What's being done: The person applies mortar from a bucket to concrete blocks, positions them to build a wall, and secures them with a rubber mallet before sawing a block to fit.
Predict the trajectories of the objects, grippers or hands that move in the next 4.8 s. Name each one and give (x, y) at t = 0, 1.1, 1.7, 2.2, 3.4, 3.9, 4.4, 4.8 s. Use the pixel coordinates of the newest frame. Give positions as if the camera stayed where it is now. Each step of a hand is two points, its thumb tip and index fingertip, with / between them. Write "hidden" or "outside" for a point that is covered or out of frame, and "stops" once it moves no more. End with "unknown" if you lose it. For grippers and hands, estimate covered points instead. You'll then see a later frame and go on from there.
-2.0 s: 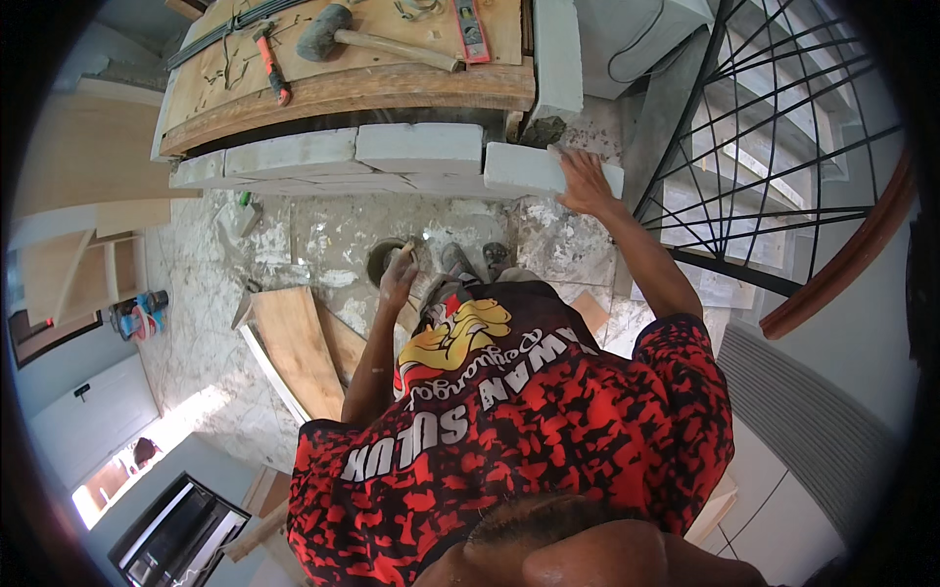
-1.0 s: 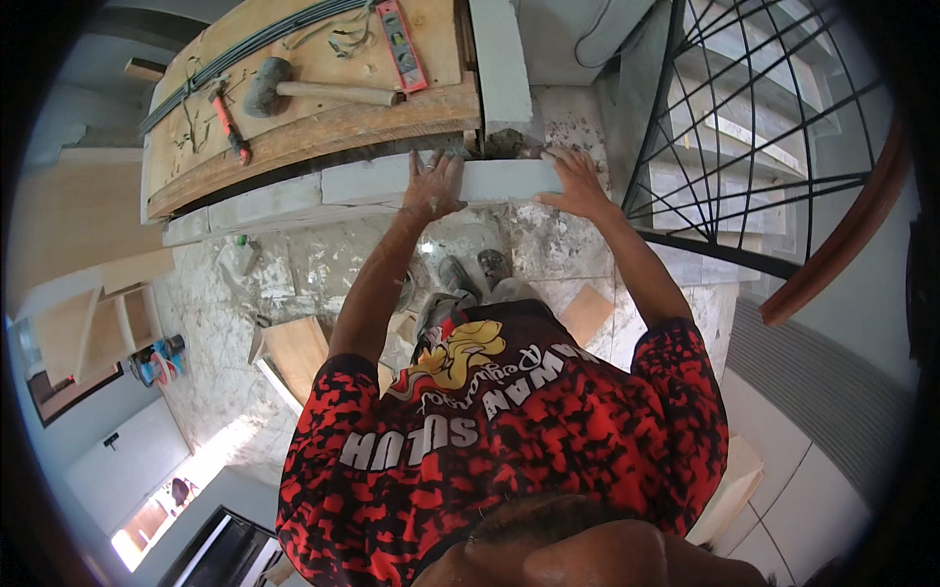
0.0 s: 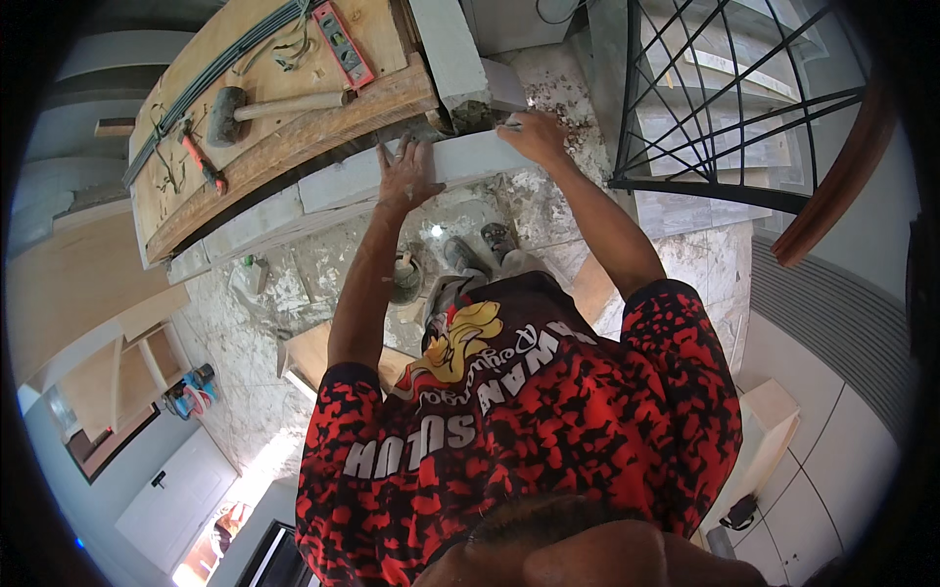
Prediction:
light grey concrete block: (470, 156) (475, 159) (436, 283) (408, 370) (591, 342) (498, 403) (429, 397) (434, 399)
left hand: (440, 187)/(424, 140) (441, 190)/(428, 144) (457, 298)/(448, 268) (430, 381)/(401, 372) (593, 343)/(615, 348) (509, 389)/(507, 406) (446, 388)/(430, 401) (443, 386)/(430, 403)
right hand: (500, 134)/(514, 120) (519, 173)/(509, 127) (482, 277)/(442, 247) (410, 334)/(377, 328) (356, 355)/(350, 346) (413, 345)/(408, 342) (395, 406)/(391, 405) (410, 403)/(409, 409)

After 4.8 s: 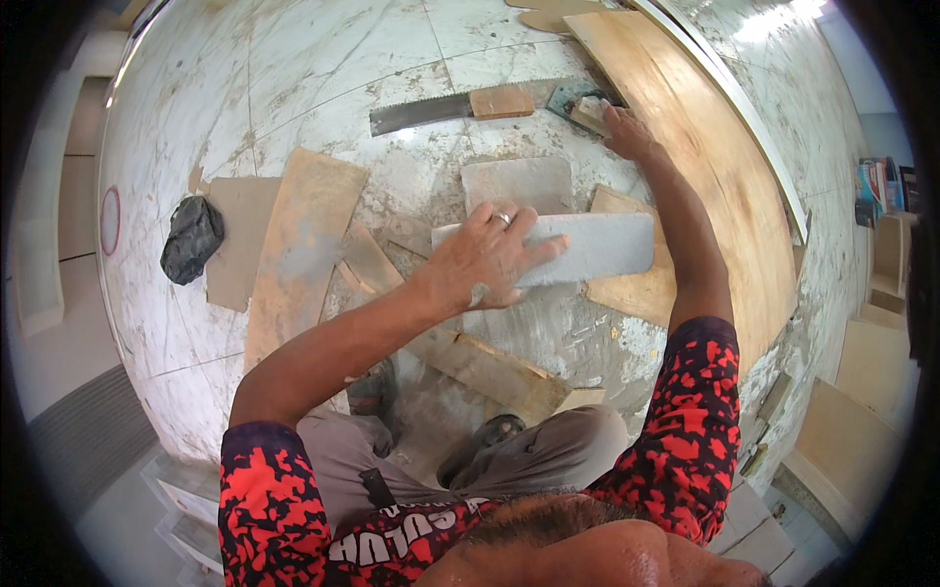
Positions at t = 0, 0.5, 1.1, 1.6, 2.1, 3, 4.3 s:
light grey concrete block: (551, 248) (549, 245) (546, 251) (559, 242) (572, 199) (564, 194) (562, 182)
hand saw with teal handle: (482, 104) (488, 106) (469, 118) (778, 189) (664, 371) (593, 364) (586, 389)
short pale wooden batten: (592, 117) (607, 174) (607, 174) (607, 174) hidden hidden hidden
left hand: (517, 289)/(566, 245) (515, 294)/(568, 243) (511, 292)/(564, 244) (516, 273)/(564, 228) (529, 220)/(574, 180) (572, 173)/(549, 150) (561, 151)/(546, 140)
right hand: (605, 130)/(607, 111) (591, 140)/(594, 130) (592, 125)/(600, 124) (738, 242)/(753, 229) (595, 453)/(617, 445) (551, 465)/(568, 455) (547, 475)/(583, 445)

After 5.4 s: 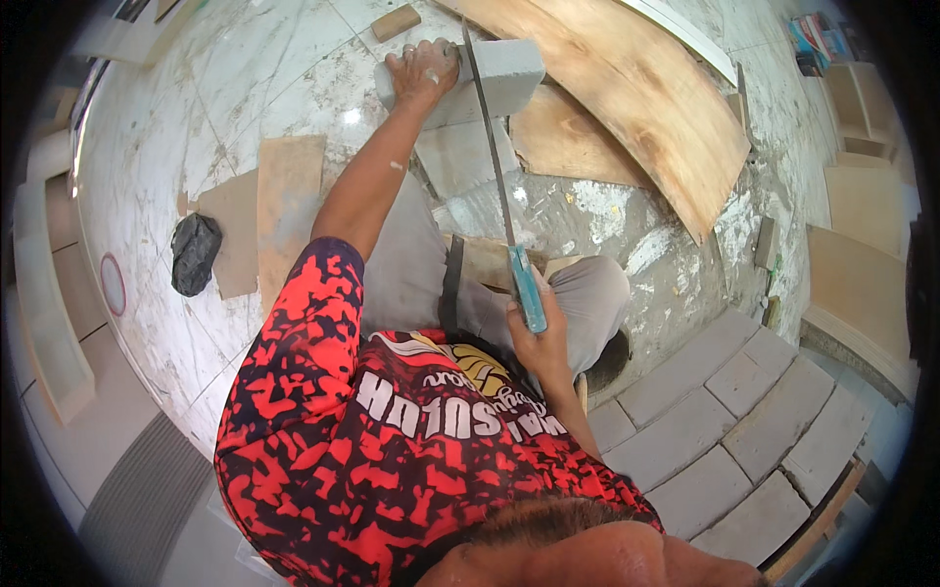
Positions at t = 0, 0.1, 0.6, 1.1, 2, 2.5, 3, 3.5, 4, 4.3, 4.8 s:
light grey concrete block: (463, 78) (466, 82) (464, 77) (464, 81) (469, 71) (461, 68) (459, 104) (427, 94) stops
hand saw with teal handle: (499, 183) (488, 125) (485, 119) (501, 186) (495, 115) (485, 113) (488, 129) (426, 86) (436, 95) (444, 107) (439, 83)
left hand: (450, 55)/(441, 51) (456, 60)/(446, 57) (453, 48)/(443, 50) (452, 60)/(442, 58) (451, 50)/(444, 47) (452, 53)/(441, 43) (437, 109)/(441, 59) (401, 91)/(392, 62) (436, 140)/(409, 80) stops
right hand: (511, 286)/(526, 251) (506, 246)/(519, 219) (499, 239)/(509, 209) (509, 286)/(522, 259) (499, 221)/(512, 192) (493, 201)/(506, 179) (507, 216)/(525, 189) (458, 147)/(473, 124) (472, 169)/(486, 147) (478, 180)/(492, 152) (470, 163)/(483, 144)

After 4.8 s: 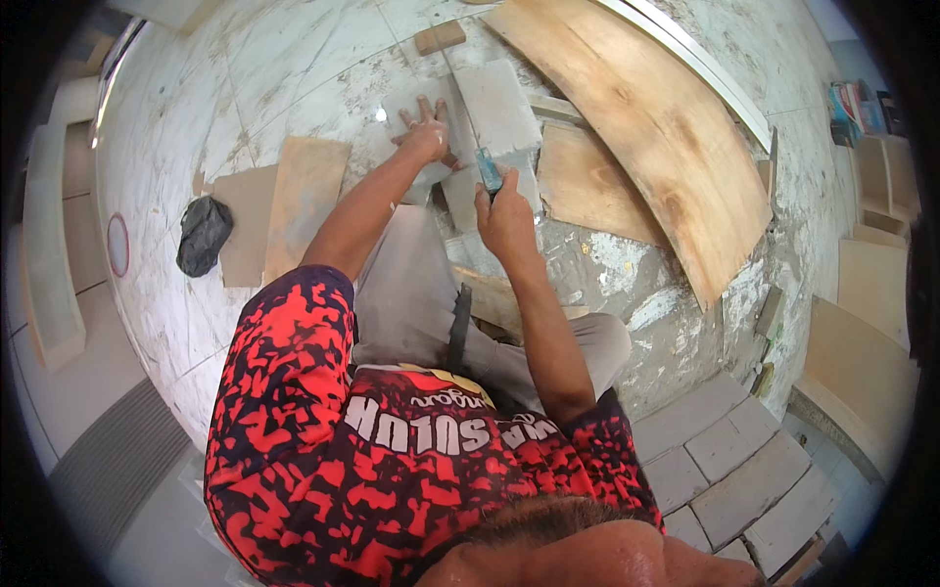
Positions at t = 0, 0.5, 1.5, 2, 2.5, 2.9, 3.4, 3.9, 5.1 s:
hand saw with teal handle: (470, 117) (483, 168) (481, 146) (497, 198) (507, 219) (501, 207) (491, 153) (483, 141) (493, 161)
right hand: (490, 208)/(506, 188) (502, 260)/(517, 234) (499, 236)/(511, 214) (519, 292)/(532, 265) (529, 316)/(541, 290) (522, 303)/(538, 275) (506, 239)/(521, 214) (503, 225)/(515, 206) (516, 256)/(525, 238)

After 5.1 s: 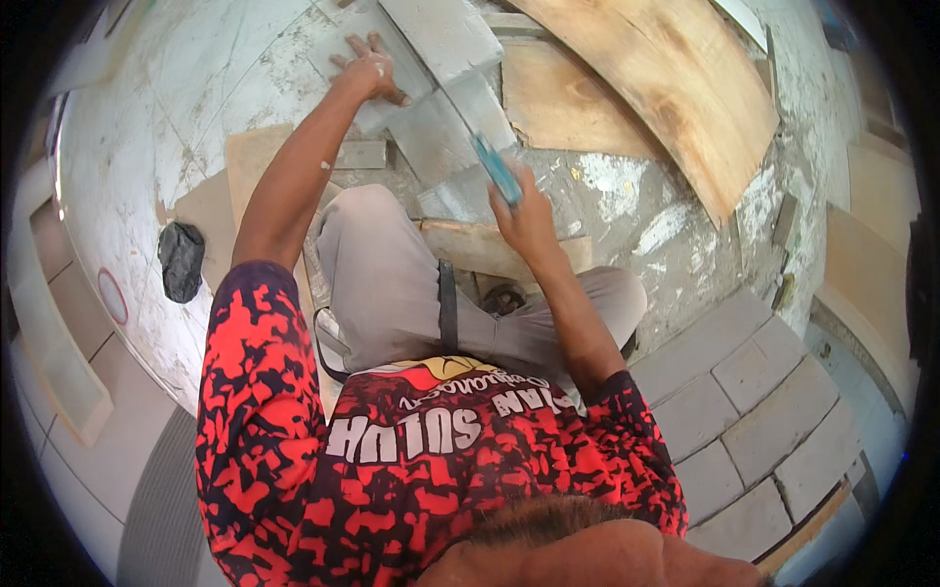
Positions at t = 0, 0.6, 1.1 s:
hand saw with teal handle: (448, 100) (473, 130) (460, 100)

